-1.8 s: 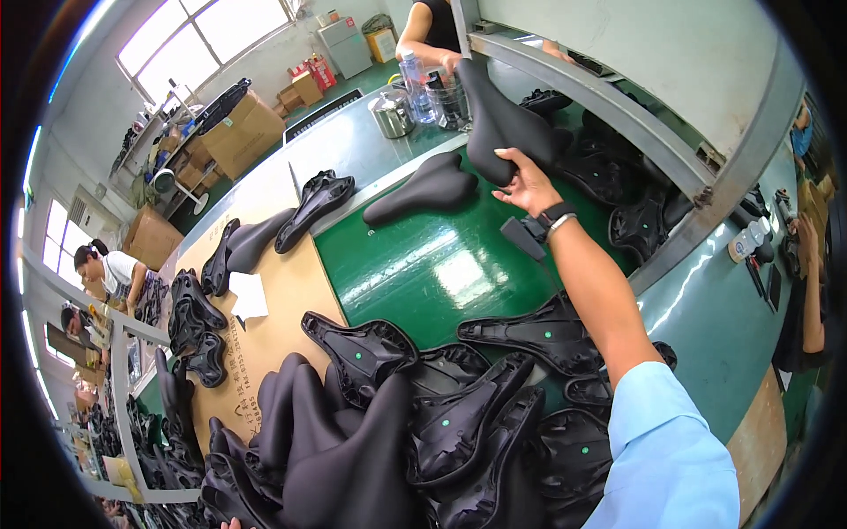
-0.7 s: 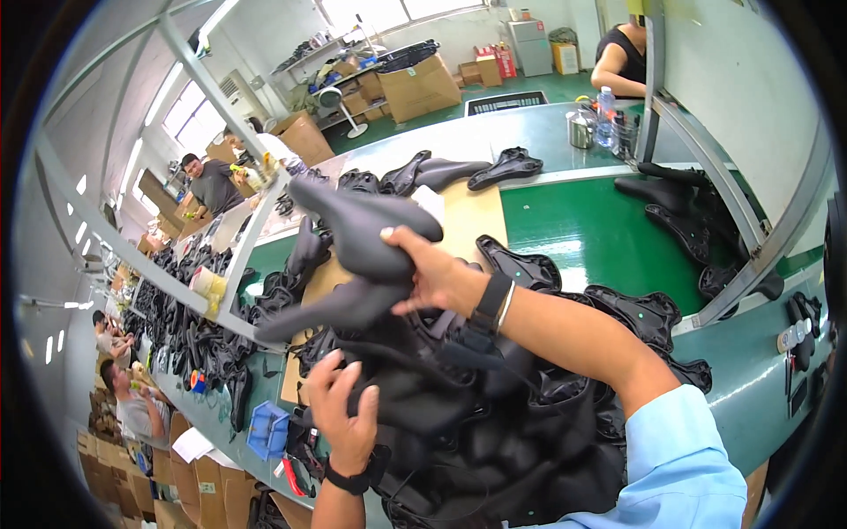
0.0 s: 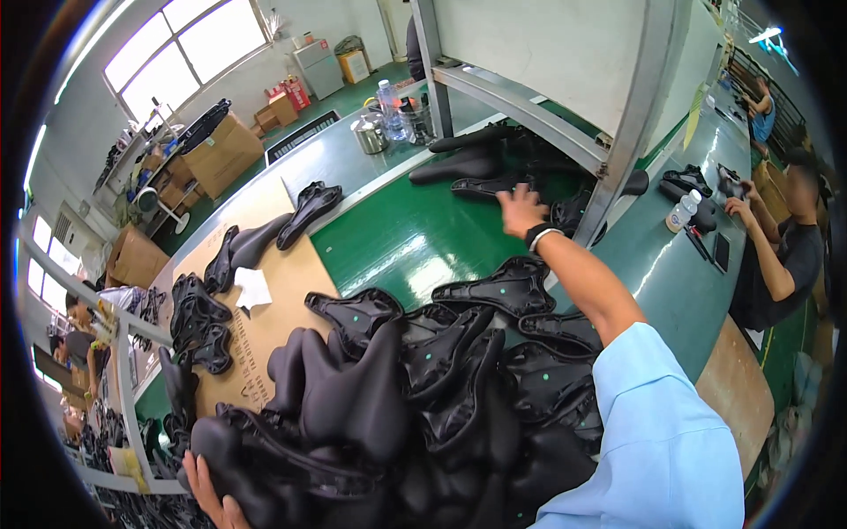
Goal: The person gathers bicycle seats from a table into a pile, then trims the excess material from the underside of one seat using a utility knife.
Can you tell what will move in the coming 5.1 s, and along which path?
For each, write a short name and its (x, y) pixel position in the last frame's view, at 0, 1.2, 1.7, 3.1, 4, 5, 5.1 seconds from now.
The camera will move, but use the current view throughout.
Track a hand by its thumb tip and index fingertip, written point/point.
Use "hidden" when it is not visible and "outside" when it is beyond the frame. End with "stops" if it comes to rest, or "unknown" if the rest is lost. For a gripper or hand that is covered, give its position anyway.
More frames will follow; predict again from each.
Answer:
black bicycle seat: hidden (480, 208) (436, 233) (483, 457) hidden hidden hidden
black bicycle seat: hidden hidden hidden (567, 192) (545, 164) (366, 494) (359, 511)
black bicycle seat: hidden hidden (518, 177) (518, 177) (483, 196) outside outside
left hand: (227, 497)/(202, 459) (203, 469)/(194, 438) (203, 471)/(195, 438) (242, 478)/(226, 447) (273, 490)/(219, 472) outside outside
right hand: (506, 223)/(504, 194) (501, 195)/(506, 192) (457, 243)/(474, 228) (512, 474)/(452, 420) (500, 190)/(485, 179) (492, 512)/outside (493, 525)/outside

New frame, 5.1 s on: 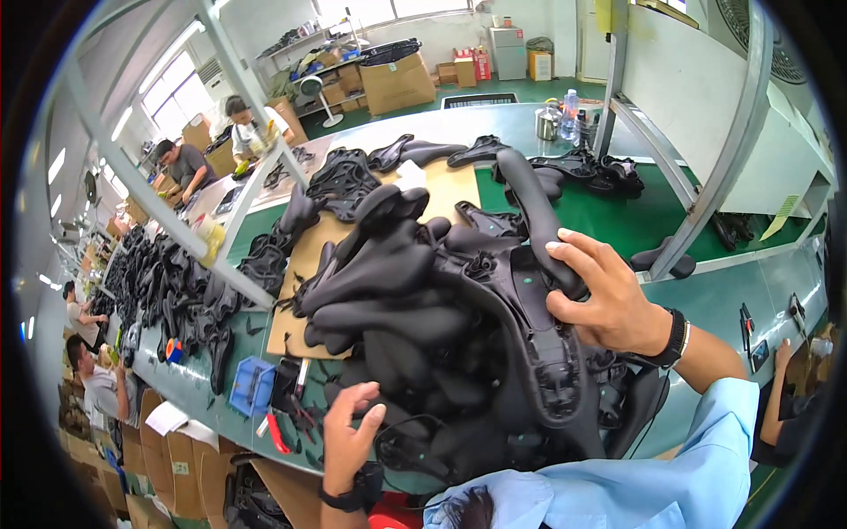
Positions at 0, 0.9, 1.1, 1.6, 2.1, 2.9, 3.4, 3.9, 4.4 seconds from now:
black bicycle seat: (536, 218) (465, 272) stops
black bicycle seat: (532, 321) (463, 343) stops
red utility knife: (277, 432) (277, 432) (277, 432) (277, 432) (277, 432) (277, 432) (277, 432) (277, 432) (304, 464)
left hand: (383, 409)/(375, 389) (286, 510)/(285, 503) (315, 461)/(310, 455) (365, 450)/(375, 443) (349, 441)/(358, 434) (373, 472)/(381, 459) (352, 474)/(348, 457) (278, 438)/(271, 433) (311, 472)/(305, 449)
right hand: (565, 314)/(557, 298) (547, 490)/(545, 451) outside/(474, 528) (430, 498)/(442, 493) (391, 462)/(403, 454) (434, 447)/(444, 433) (471, 499)/(479, 494) (328, 507)/(328, 496) (328, 479)/(333, 464)

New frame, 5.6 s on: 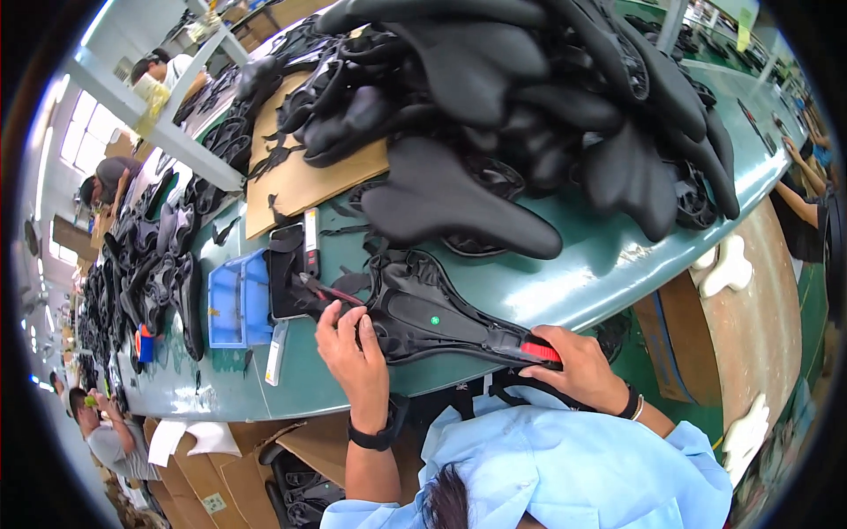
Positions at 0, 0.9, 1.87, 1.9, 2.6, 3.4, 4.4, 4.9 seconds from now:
black bicycle seat with green dot: (430, 317) (414, 328) (422, 323) (422, 322) (411, 315) (426, 317) (433, 322) (472, 305)
red utility knife: (537, 352) (466, 311) (524, 315) (522, 313) (495, 349) (542, 313) (489, 393) (489, 376)
left hand: (368, 321)/(366, 313) (435, 316)/(429, 318) (415, 354)/(414, 334) (416, 356)/(415, 338) (415, 338)/(413, 330) (445, 342)/(440, 337) (462, 329)/(458, 327) (397, 283)/(386, 253)
right hand: (529, 380)/(539, 337) (486, 335)/(464, 290) (511, 364)/(516, 290) (510, 363)/(514, 290) (511, 362)/(461, 348) (551, 334)/(520, 292) (487, 400)/(496, 351) (478, 400)/(495, 359)

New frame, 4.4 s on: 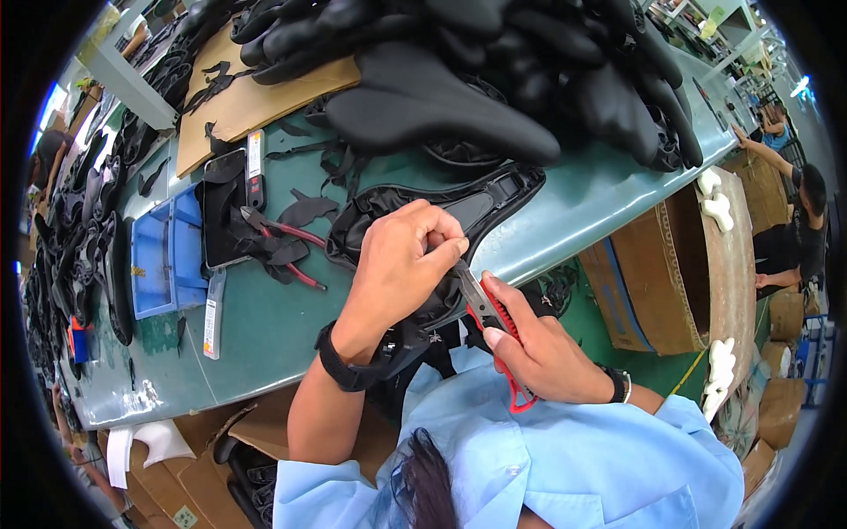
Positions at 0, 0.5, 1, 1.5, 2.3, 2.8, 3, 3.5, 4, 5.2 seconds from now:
black bicycle seat with green dot: (423, 238) (459, 225) (435, 238) (442, 244) (386, 268) (377, 256) (383, 270) (400, 271) (400, 262) (436, 254)
red utility knife: (494, 324) (485, 307) (493, 346) (556, 285) (477, 222) (390, 239) (441, 194) (496, 220) (483, 254) (498, 291)
left hand: (458, 247)/(452, 245) (372, 197)/(356, 166) (379, 323)/(351, 281) (462, 361)/(439, 354) (389, 258)/(372, 266) (409, 285)/(409, 272) (411, 289)/(411, 284) (433, 265)/(425, 275) (433, 267)/(426, 269) (436, 216)/(408, 229)
right hand: (495, 332)/(494, 276) (478, 337)/(488, 289) (483, 366)/(493, 320) (520, 304)/(536, 269) (466, 255)/(465, 234) (423, 251)/(407, 218) (435, 240)/(428, 216) (486, 264)/(479, 204) (518, 273)/(470, 237) (502, 335)/(512, 265)

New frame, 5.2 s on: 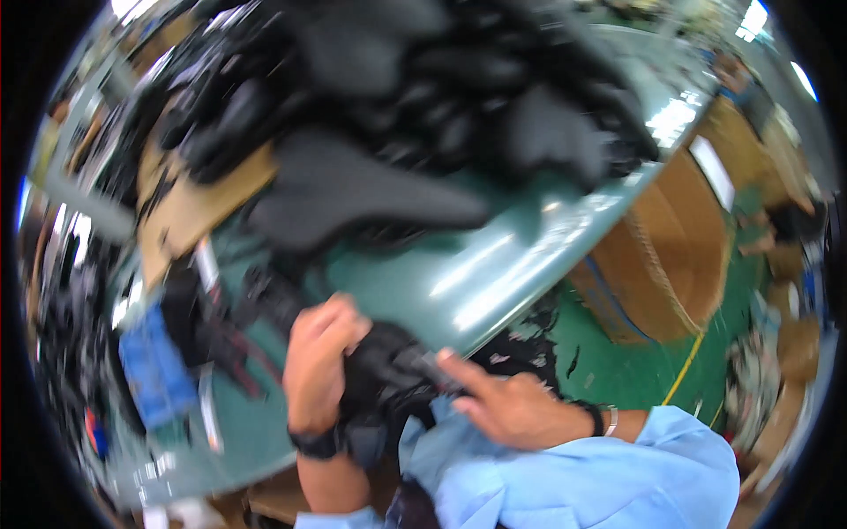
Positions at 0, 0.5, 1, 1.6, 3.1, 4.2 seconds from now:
black bicycle seat with green dot: (371, 360) (313, 338) (320, 338) (311, 359) (389, 415) (402, 354)
red utility knife: (443, 373) (435, 367) (432, 351) (498, 337) (454, 382) (333, 275)
left hand: (362, 324)/(340, 342) (311, 323)/(306, 316) (356, 337)/(362, 305) (360, 356)/(350, 321) (380, 432)/(333, 414) (406, 410)/(389, 405)
right hand: (457, 410)/(450, 347) (439, 394)/(435, 337) (430, 388)/(425, 332) (487, 357)/(482, 316) (473, 408)/(451, 359) (343, 320)/(320, 278)

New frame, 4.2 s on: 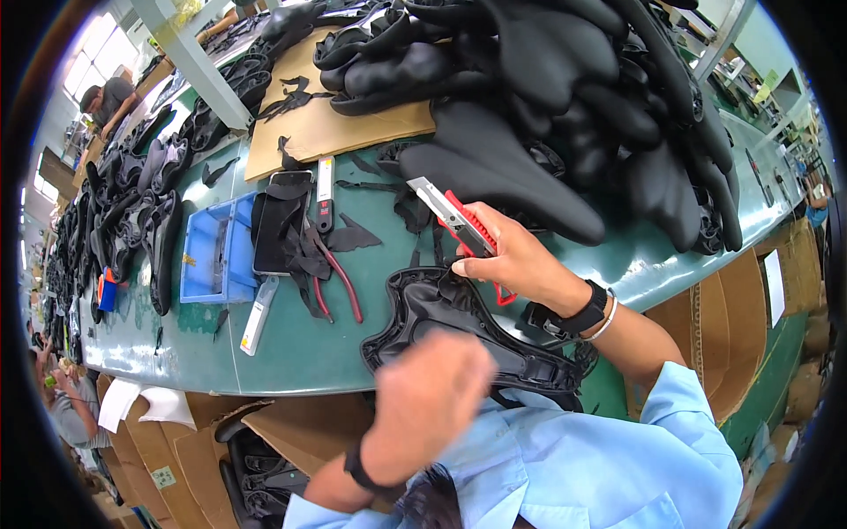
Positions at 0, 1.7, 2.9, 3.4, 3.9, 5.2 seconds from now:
black bicycle seat with green dot: (457, 337) (470, 354) (188, 152) stops
black bicycle seat with green dot: (490, 169) (490, 169) (461, 288) (448, 303) (446, 301) (455, 298)
red utility knife: (466, 227) (519, 334) (587, 292) (574, 306) (561, 357) (577, 313)
left hand: (486, 369)/(475, 357) (315, 241)/(336, 253) (392, 283)/(362, 241) (460, 341)/(458, 323) (458, 348)/(457, 339) (488, 317)/(483, 313)
right hand: (457, 269)/(451, 226) (529, 363)/(522, 304) (572, 325)/(556, 316) (565, 328)/(568, 288) (564, 372)/(535, 344) (570, 345)/(576, 280)

